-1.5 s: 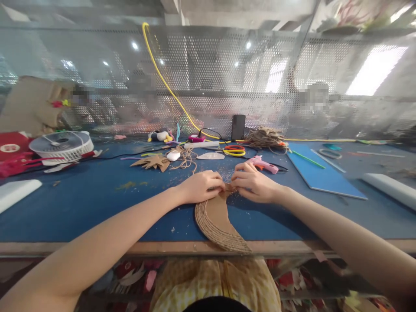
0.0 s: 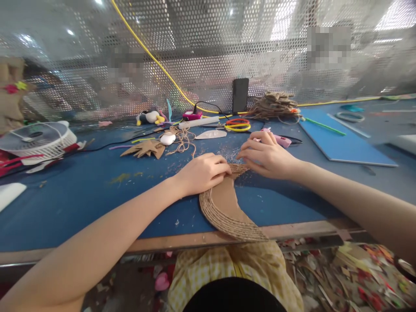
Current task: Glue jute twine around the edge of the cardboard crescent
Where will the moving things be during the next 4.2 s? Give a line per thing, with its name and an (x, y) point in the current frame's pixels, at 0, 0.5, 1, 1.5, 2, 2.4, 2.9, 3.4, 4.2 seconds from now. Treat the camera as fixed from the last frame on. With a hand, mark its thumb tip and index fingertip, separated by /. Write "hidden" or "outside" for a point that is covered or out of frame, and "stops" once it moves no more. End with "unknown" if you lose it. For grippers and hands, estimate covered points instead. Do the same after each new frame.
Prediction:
cardboard crescent edged with jute twine: (220, 203) (218, 204) (218, 203) (219, 205) (213, 190) (211, 184) (211, 188) (211, 191) (209, 205)
pink hot glue gun: (273, 138) (260, 137) (260, 132) (264, 124) (264, 127) stops
left hand: (223, 174)/(227, 175) (221, 172)/(227, 176) (221, 172)/(228, 174) (220, 172)/(226, 173) (212, 164)/(214, 162) (211, 165)/(213, 160) (210, 168)/(215, 160) (212, 171)/(218, 160) (215, 174)/(216, 165)
right hand: (245, 160)/(237, 159) (260, 133)/(266, 138) (264, 137)/(270, 138) (268, 131)/(272, 129) (260, 140)/(255, 141) (257, 146)/(254, 147) (254, 146)/(253, 146) (244, 149)/(242, 150) (233, 155)/(230, 155)

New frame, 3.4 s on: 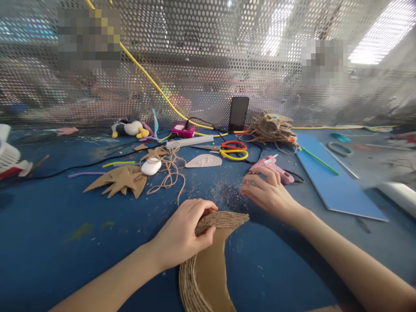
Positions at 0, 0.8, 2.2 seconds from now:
cardboard crescent edged with jute twine: (207, 269) (203, 287) (205, 288)
right hand: (244, 193)/(242, 192) (231, 199)/(228, 197) (230, 186)/(232, 186)

